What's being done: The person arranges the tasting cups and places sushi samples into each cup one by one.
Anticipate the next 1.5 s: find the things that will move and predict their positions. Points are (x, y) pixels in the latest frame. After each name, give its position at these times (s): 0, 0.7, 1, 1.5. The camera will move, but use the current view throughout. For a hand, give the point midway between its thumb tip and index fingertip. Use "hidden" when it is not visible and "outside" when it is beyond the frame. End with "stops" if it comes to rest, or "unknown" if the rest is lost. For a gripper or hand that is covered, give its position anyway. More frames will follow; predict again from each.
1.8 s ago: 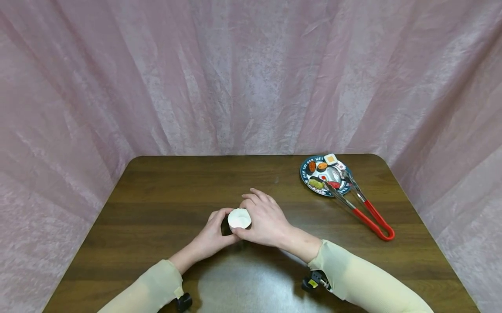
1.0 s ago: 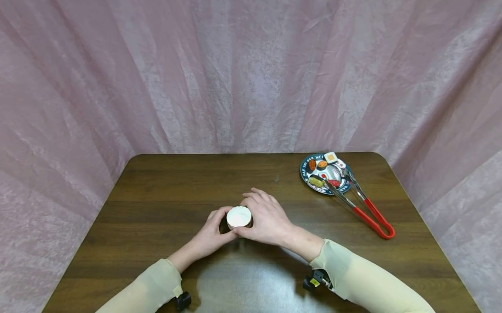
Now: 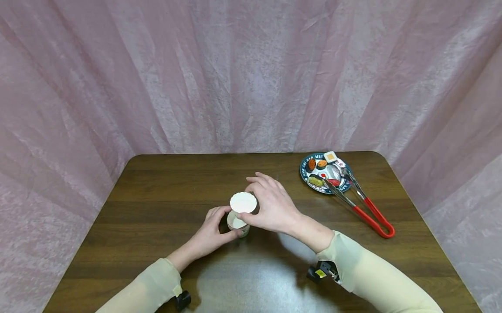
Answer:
white paper cup with pink print: (243, 205) (266, 185) (271, 179) (278, 171)
right hand: (240, 205) (262, 185) (267, 179) (275, 171)

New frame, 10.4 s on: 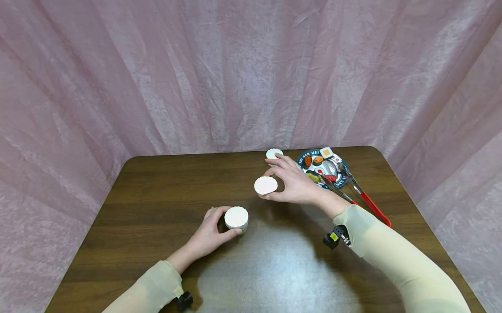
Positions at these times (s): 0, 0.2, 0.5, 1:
paper cup with brown pattern: (266, 187) (269, 184) (274, 181) (279, 176)
right hand: (263, 188) (267, 185) (272, 181) (276, 176)

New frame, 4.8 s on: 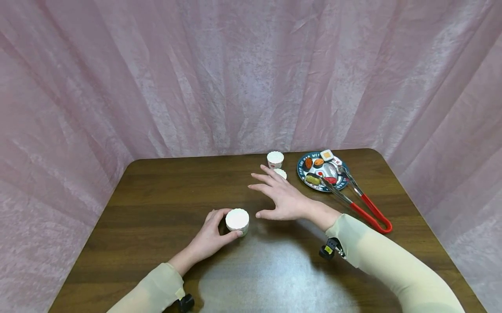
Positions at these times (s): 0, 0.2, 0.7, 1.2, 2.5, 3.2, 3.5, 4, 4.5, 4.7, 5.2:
white paper cup with pale pattern: hidden hidden hidden (238, 220) (237, 219) (240, 209) (245, 204) (265, 200) (280, 200) stops
right hand: (251, 200) (248, 206) (240, 215) (238, 217) (238, 220) (241, 208) (245, 202) (266, 199) (281, 200) stops

